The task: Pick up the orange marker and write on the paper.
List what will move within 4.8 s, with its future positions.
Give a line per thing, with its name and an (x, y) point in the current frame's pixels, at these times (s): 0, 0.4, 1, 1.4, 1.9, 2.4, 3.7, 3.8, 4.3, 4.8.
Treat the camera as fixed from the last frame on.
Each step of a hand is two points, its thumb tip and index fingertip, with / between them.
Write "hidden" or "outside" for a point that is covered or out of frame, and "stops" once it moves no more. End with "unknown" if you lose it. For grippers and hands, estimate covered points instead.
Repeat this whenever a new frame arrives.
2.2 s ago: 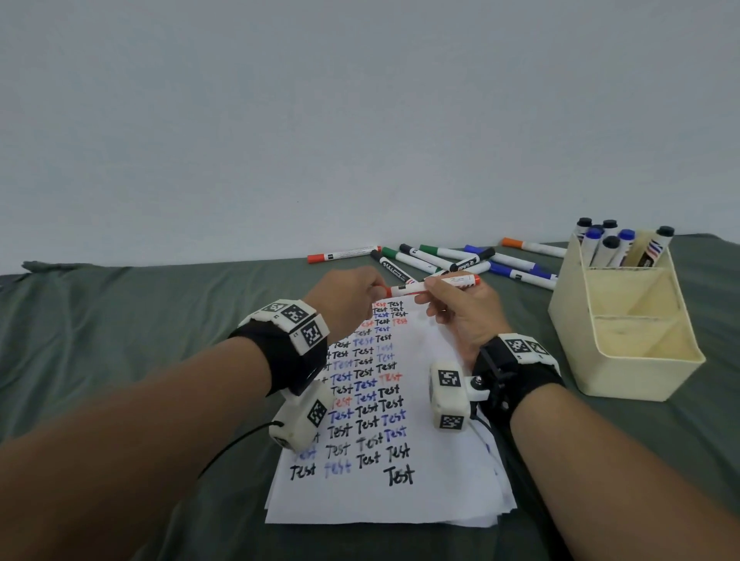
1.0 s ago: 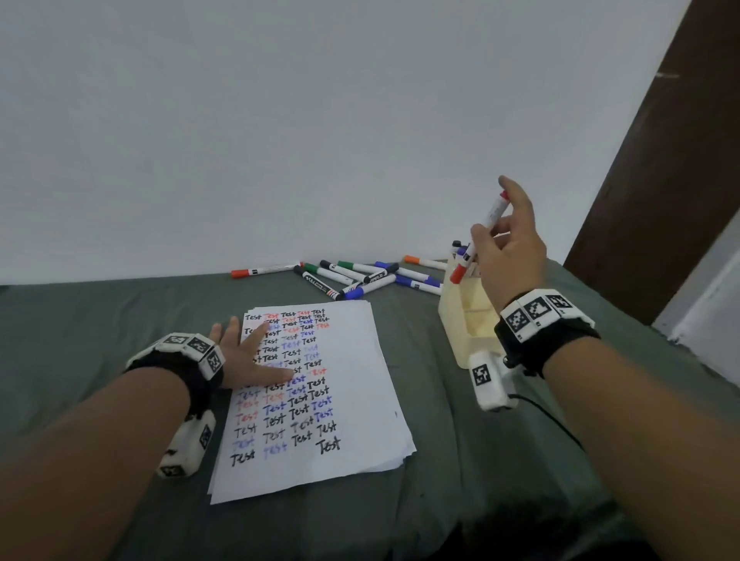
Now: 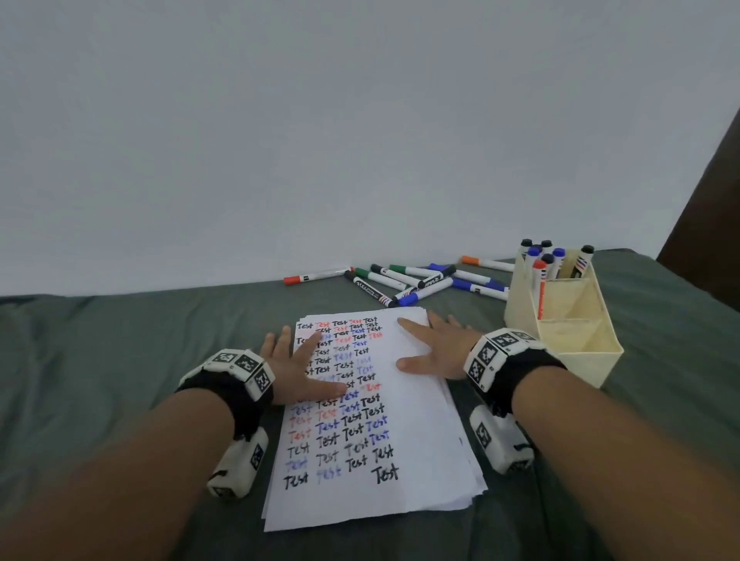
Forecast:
black marker with printed label: (370, 289) (370, 289) (360, 299) (384, 308) (372, 327) (379, 327) (431, 279) (415, 295) (405, 307) (407, 307)
left hand: (346, 390)/(318, 334) (341, 317)/(308, 309) (350, 297)/(359, 282) (365, 305)/(371, 300) (366, 335)/(358, 322) (234, 329)/(246, 324) (341, 399)/(319, 340) stops
right hand: (396, 360)/(404, 317) (393, 368)/(400, 325) (386, 368)/(397, 327) (388, 333)/(396, 277) (387, 338)/(394, 339) (388, 331)/(397, 332) (406, 269)/(406, 278) (389, 302)/(396, 299) (381, 319)/(387, 316) (383, 320)/(385, 318)

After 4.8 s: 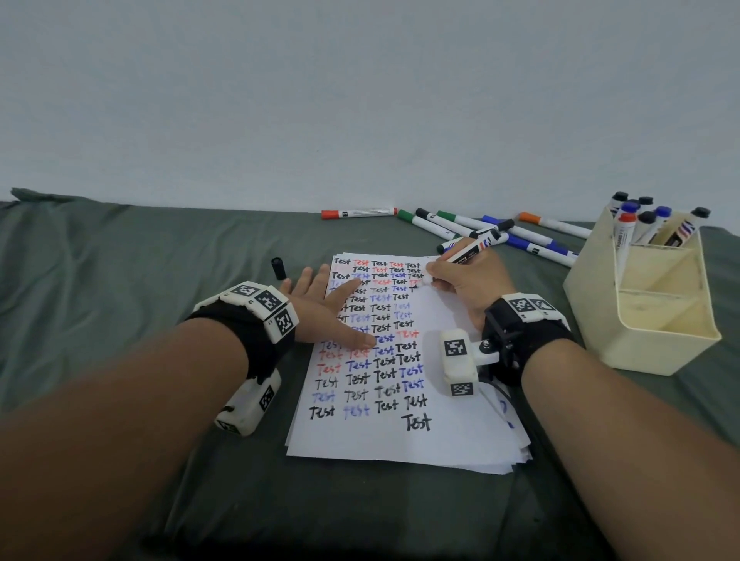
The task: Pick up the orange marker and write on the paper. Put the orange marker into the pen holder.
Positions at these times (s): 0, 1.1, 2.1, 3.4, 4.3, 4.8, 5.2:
black marker with printed label: (462, 254) (473, 256) (478, 256) (429, 258) (429, 264) (426, 246) (534, 184)
black marker cap: (279, 268) (279, 268) (279, 268) (374, 243) (383, 251) hidden hidden
left hand: (376, 344)/(355, 281) (375, 343)/(354, 280) (374, 342)/(357, 277) (369, 246)/(374, 244) (386, 251)/(385, 251) (394, 305)/(371, 260) (394, 307)/(373, 261)
right hand: (427, 267)/(432, 265) (440, 267)/(447, 267) (441, 255)/(448, 259) (443, 260)/(443, 250) (441, 262)/(441, 255) (439, 246)/(447, 236) (554, 146)/(581, 108)

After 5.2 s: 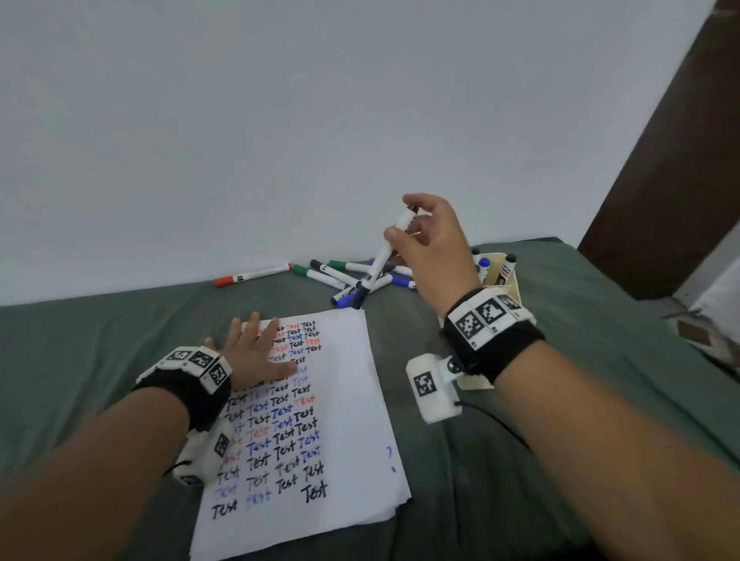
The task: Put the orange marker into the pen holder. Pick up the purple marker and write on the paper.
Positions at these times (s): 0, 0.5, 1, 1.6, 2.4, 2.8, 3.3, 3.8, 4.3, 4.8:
black marker with printed label: (384, 256) (491, 214) (487, 250) (496, 264) stops
black marker with white barrel: (334, 273) (334, 273) (334, 273) (334, 273) (338, 275) (338, 263) (332, 303) (318, 324) (317, 320) (319, 311)
black marker cap: hidden hidden hidden hidden hidden hidden hidden hidden (203, 331) (176, 346)
left hand: (296, 367)/(274, 322) (298, 367)/(275, 324) (298, 366)/(275, 324) (299, 367)/(277, 322) (326, 274)/(337, 264) (328, 267)/(325, 261) (317, 303)/(323, 298) (308, 331)/(295, 329) (200, 333)/(203, 319) (187, 350)/(188, 327)
right hand: (389, 229)/(402, 198) (500, 182)/(505, 154) (485, 241)/(480, 230) (339, 351)/(360, 305) (331, 361)/(353, 311) (329, 354)/(352, 310) (347, 315)/(349, 286) (333, 331)/(338, 330) (334, 326)/(337, 322) (333, 321)/(328, 300)

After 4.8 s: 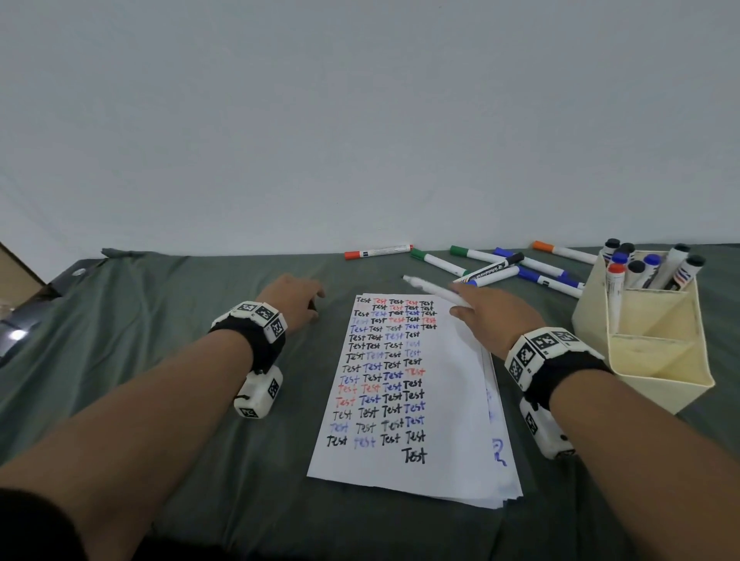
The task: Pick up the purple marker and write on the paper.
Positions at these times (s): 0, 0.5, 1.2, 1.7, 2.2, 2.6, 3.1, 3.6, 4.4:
black marker with white barrel: (439, 291) (453, 282) (476, 282) (467, 292) (463, 297) (467, 297) (466, 300) (469, 300) (476, 297)
left hand: (319, 309)/(321, 291) (405, 377)/(396, 316) stops
right hand: (452, 304)/(448, 283) (467, 313)/(432, 279) (449, 288)/(460, 283) (435, 306)/(446, 301) (437, 306)/(447, 306) (441, 307)/(451, 307) (441, 309)/(454, 312) (445, 308)/(455, 306) (450, 305)/(460, 306)

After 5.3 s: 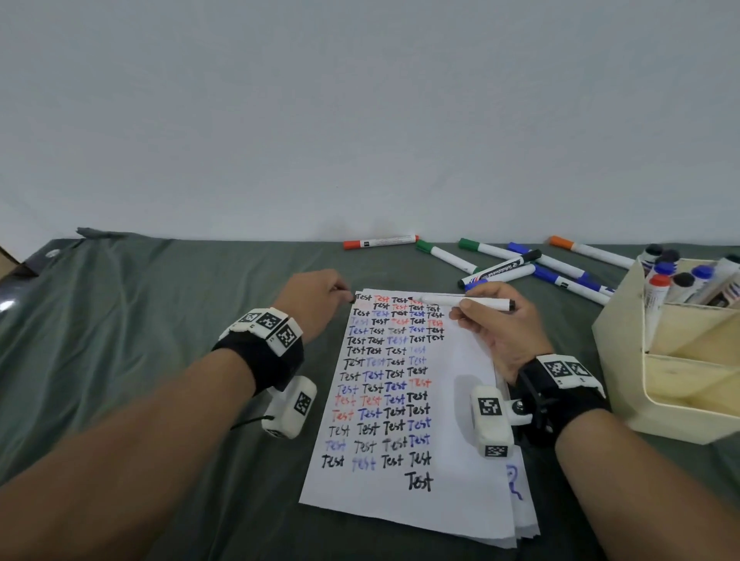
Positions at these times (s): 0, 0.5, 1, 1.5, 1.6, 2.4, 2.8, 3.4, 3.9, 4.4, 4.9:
black marker with white barrel: (465, 302) (463, 302) (464, 301) (467, 298) (468, 297) (655, 181) (730, 238) (720, 291) stops
black marker cap: (350, 298) (409, 300) (416, 298) hidden hidden hidden hidden hidden hidden hidden hidden
left hand: (348, 291)/(348, 296) (402, 292)/(404, 297) (409, 286)/(411, 297) (413, 363)/(393, 288) (412, 378)/(390, 303) (416, 377)/(392, 304) (417, 376)/(392, 303) (416, 377)/(392, 304) (411, 340)/(389, 304) (473, 293)/(466, 283) (462, 277)/(450, 280)
right hand: (460, 304)/(467, 294) (457, 306)/(464, 297) (461, 304)/(468, 294) (468, 299)/(478, 298) (467, 300)/(479, 296) (660, 163)/outside (734, 219)/outside (493, 314)/(504, 262) (481, 363)/(508, 313) (477, 364)/(506, 313) (485, 337)/(519, 289)

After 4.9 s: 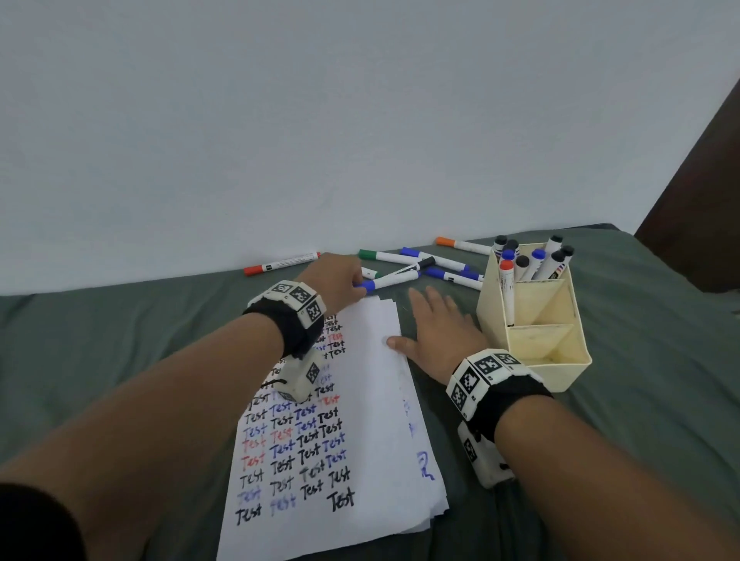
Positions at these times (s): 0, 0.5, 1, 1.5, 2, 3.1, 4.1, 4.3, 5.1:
purple-blue marker: (388, 280) (387, 311) (373, 328) (372, 326) (375, 325) (386, 293) (364, 328) (363, 331) (370, 327)
purple-blue marker cap: hidden hidden hidden (223, 334) hidden (200, 353) stops
left hand: (362, 286)/(351, 291) (379, 320)/(375, 302) (370, 335)/(363, 322) (215, 334)/(227, 334) (240, 348)/(237, 311) (319, 393)/(306, 337) stops
right hand: (388, 338)/(412, 288) (400, 319)/(400, 312) (383, 331)/(394, 334) (383, 330)/(394, 332) (384, 330)/(391, 325) (383, 282)/(372, 281) (346, 342)/(353, 341) (342, 340)/(350, 339) (355, 342)/(358, 338)

